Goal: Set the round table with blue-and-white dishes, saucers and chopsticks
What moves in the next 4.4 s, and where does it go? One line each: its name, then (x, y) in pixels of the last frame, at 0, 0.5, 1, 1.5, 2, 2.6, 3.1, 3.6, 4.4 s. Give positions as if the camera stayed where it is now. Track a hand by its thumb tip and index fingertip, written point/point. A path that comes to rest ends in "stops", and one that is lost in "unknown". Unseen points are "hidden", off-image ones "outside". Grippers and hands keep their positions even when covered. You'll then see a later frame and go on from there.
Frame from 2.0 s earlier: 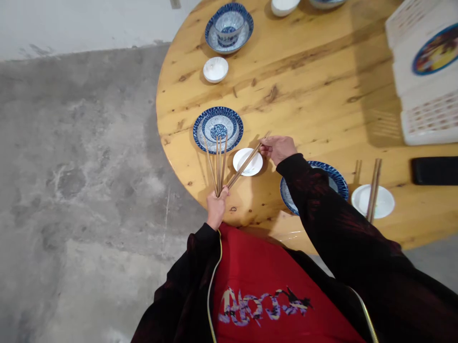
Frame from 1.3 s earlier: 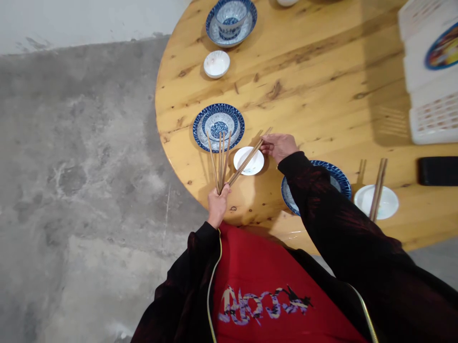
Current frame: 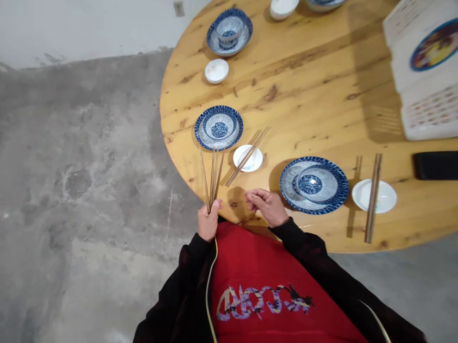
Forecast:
pair of wooden chopsticks: (216, 179) (210, 173) (224, 199) (173, 191) (146, 163) (172, 94) (170, 86) (177, 67) (210, 63)
pair of wooden chopsticks: (208, 181) (204, 175) (216, 200) (166, 192) (119, 175) (96, 147) (123, 91) (164, 60) (197, 51)
left hand: (217, 200)/(220, 202) (215, 191)/(217, 195) (221, 225)/(229, 231) (162, 214)/(175, 219) (119, 193)/(138, 193) (99, 157)/(115, 163) (118, 104)/(132, 117) (149, 69)/(152, 84) (181, 64)/(178, 71)
right hand: (245, 195)/(246, 197) (247, 200)/(249, 203) (225, 202)/(229, 211) (162, 193)/(170, 198) (135, 156)/(144, 162) (161, 91)/(164, 100) (163, 79)/(163, 91) (176, 47)/(182, 63) (219, 54)/(219, 65)

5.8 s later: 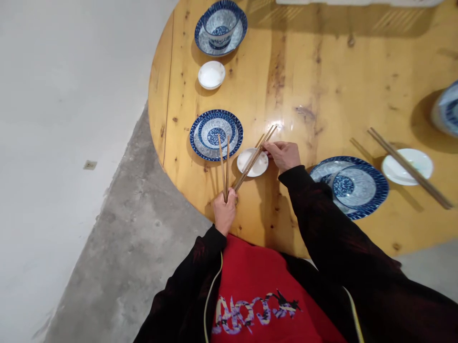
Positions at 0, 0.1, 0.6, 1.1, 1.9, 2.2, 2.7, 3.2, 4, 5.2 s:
pair of wooden chopsticks: (225, 169) (224, 169) (219, 184) (223, 198) (189, 172) (160, 164) (132, 128) (150, 102) (157, 74) (186, 70)
left hand: (231, 190)/(236, 197) (229, 190)/(233, 197) (217, 212)/(222, 220) (216, 218)/(222, 227) (124, 214)/(134, 213) (122, 198)/(133, 195) (108, 144)/(121, 155) (129, 121)/(131, 132) (136, 79)/(144, 99) (162, 89)/(159, 96)
right hand: (262, 144)/(265, 151) (266, 144)/(267, 151) (259, 191)/(254, 188) (221, 206)/(220, 209) (184, 173)/(189, 173) (149, 164)/(160, 166) (126, 121)/(135, 133) (148, 93)/(158, 107) (160, 65)/(168, 81) (188, 63)/(193, 77)

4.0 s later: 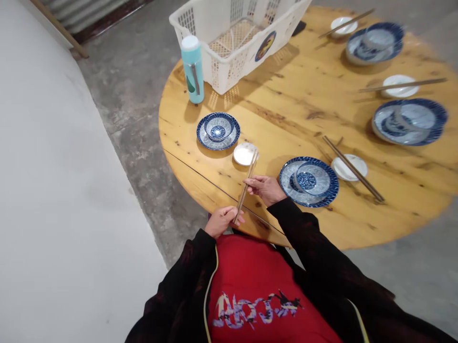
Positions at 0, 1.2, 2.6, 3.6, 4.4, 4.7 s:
pair of wooden chopsticks: (245, 188) (248, 165) (245, 158) (247, 159) (243, 155) (244, 154)
left hand: (241, 209)/(244, 217) (244, 194)/(244, 201) (242, 184)/(242, 189) (229, 177)/(233, 182) (245, 177)/(237, 177) (243, 177)/(238, 178)
right hand: (243, 181)/(246, 184) (244, 160)/(249, 164) (246, 148)/(247, 150) (260, 184)/(263, 185) (249, 181)/(250, 186) (249, 179)/(250, 183)

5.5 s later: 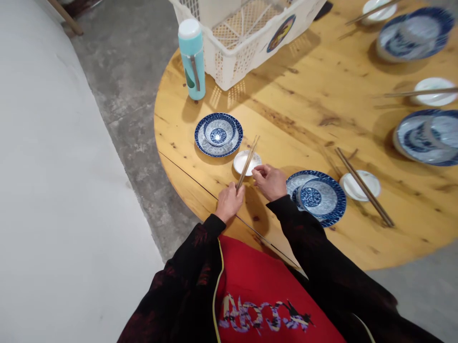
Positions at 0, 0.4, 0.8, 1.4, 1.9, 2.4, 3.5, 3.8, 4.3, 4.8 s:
left hand: (243, 187)/(241, 192) (238, 186)/(241, 196) (239, 187)/(241, 194) (240, 186)/(240, 193) (222, 190)/(224, 195) (226, 211)/(228, 214) (214, 230)/(216, 231) (229, 234)/(228, 231) (244, 192)/(232, 186) (243, 183)/(234, 181)
right hand: (253, 172)/(252, 173) (246, 166)/(246, 171) (247, 166)/(245, 172) (248, 168)/(245, 173) (255, 190)/(256, 196) (250, 222)/(249, 223) (291, 251)/(283, 247) (326, 274)/(312, 265) (347, 276)/(332, 267) (340, 278)/(326, 270)

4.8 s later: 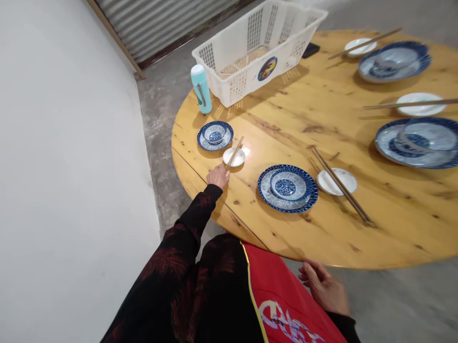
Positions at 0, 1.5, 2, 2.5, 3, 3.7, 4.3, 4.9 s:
pair of wooden chopsticks: (234, 155) (235, 154) (231, 160) (231, 160) (231, 160) (235, 151) (231, 140) (332, 171)
left hand: (228, 172)/(223, 171) (227, 170)/(224, 168) (214, 165)/(213, 165) (208, 178)/(211, 178) (210, 179)/(212, 180) (232, 170)/(229, 170) (237, 163)/(237, 167) (349, 186)/(344, 199)
right hand: (304, 264)/(301, 264) (301, 264)/(299, 266) (300, 266)/(299, 268) (298, 265)/(298, 269) (296, 266)/(295, 268) (297, 265)/(295, 267) (294, 268)/(288, 268) (418, 340)/(397, 329)

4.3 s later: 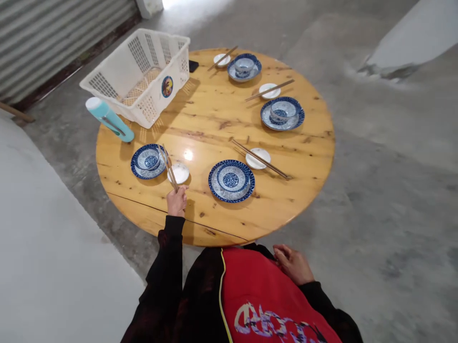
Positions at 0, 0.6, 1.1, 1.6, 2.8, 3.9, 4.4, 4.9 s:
pair of wooden chopsticks: (272, 90) (272, 90) (272, 90) (272, 90) (272, 90) (272, 90) (270, 91) (286, 43)
pair of wooden chopsticks: (260, 159) (260, 159) (260, 159) (271, 156) (391, 73) (292, 76) (278, 89) (291, 38)
pair of wooden chopsticks: (170, 169) (254, 161) (264, 156) (279, 147) (413, 53) (305, 62) (288, 76) (305, 18)
left hand: (186, 186)/(188, 189) (269, 166)/(272, 176) (274, 154)/(273, 165) (296, 153)/(292, 166) unknown
right hand: (275, 249)/(271, 251) (353, 245)/(342, 245) (383, 241)/(371, 242) (369, 181)/(357, 188) (409, 47)/(384, 71) (300, 68)/(291, 72) (291, 87)/(295, 88) (318, 37)/(309, 51)

